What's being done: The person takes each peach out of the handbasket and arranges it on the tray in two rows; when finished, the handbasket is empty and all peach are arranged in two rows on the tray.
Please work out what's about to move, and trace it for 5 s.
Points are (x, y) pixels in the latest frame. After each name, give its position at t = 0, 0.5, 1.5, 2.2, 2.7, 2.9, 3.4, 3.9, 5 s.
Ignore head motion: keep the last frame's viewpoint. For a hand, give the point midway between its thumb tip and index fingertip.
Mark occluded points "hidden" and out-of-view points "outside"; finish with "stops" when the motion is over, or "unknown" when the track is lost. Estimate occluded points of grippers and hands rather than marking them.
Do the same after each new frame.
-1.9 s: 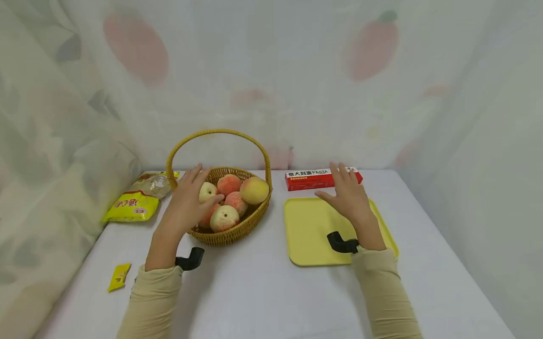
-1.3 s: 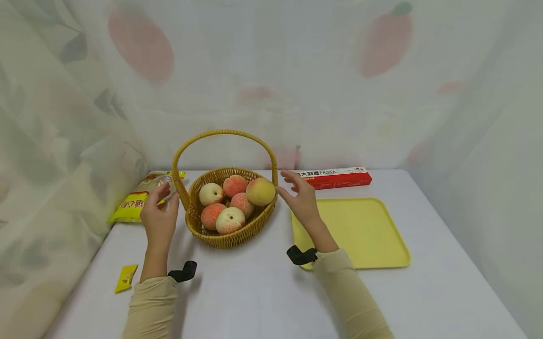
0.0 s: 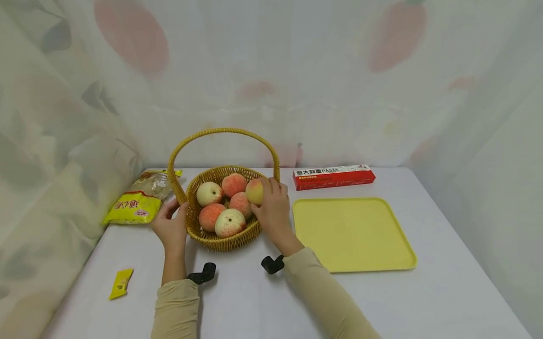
yellow peach with pink tip: (257, 191) (284, 192) (309, 202) stops
cream and red peach: (230, 223) (230, 223) (230, 223) (230, 223) (229, 222) (228, 222) (228, 222) (238, 204) (350, 198)
right hand: (250, 191) (279, 191) (305, 201) (285, 188) (221, 211) (215, 219) (217, 221) (227, 201) (342, 193)

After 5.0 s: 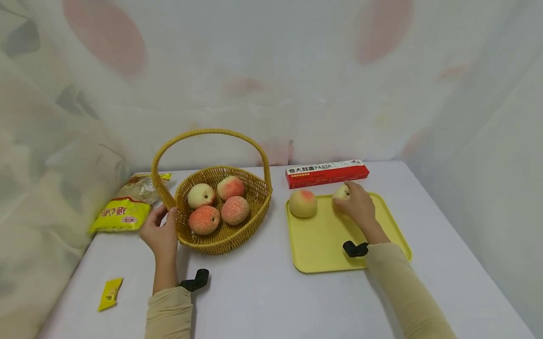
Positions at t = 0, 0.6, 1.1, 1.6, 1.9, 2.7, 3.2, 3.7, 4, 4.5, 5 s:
cream and red peach: (344, 195) (332, 196) (340, 194) stops
pink peach: (235, 210) (235, 210) (235, 210) (235, 210) (235, 210) (232, 210) (229, 211) (231, 202) (271, 191) (365, 190) (376, 195)
right hand: (335, 191) (325, 192) (332, 192) (334, 190) (332, 187) (223, 198) (217, 208) (222, 200) (261, 189) (357, 186) (369, 190)

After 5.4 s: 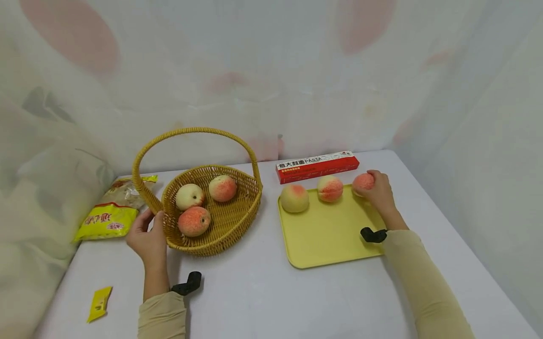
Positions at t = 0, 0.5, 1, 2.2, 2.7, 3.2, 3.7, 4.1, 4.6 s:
red-orange peach: (194, 221) (194, 221) (194, 221) (192, 220) (192, 219) (221, 203) (294, 217) (304, 238) (305, 244)
right hand: (357, 180) (357, 181) (346, 169) (182, 218) (181, 217) (211, 203) (286, 215) (295, 236) (296, 246)

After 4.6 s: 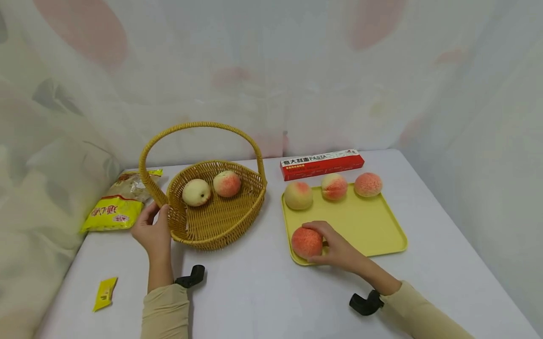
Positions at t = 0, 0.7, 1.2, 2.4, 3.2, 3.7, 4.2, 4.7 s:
cream and red peach: (227, 184) (227, 184) (227, 184) (220, 184) (224, 186) (226, 185) (244, 188) (338, 218)
right hand: (299, 244) (299, 241) (299, 239) (201, 173) (215, 181) (216, 182) (236, 187) (331, 216)

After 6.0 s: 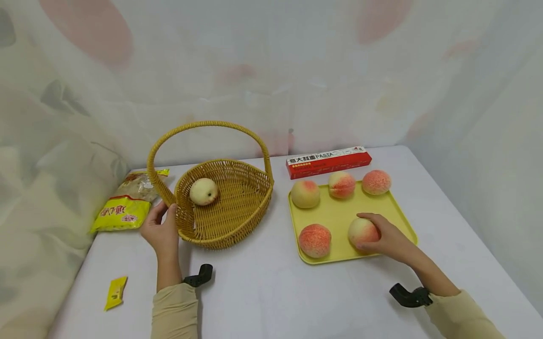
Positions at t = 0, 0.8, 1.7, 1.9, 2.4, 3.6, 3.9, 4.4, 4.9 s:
pale cream peach: (204, 191) (204, 191) (204, 191) (204, 191) (202, 194) (254, 193) (335, 201) (401, 228) (405, 233)
right hand: (353, 232) (347, 235) (248, 186) (202, 174) (189, 180) (245, 190) (328, 198) (398, 222) (399, 229)

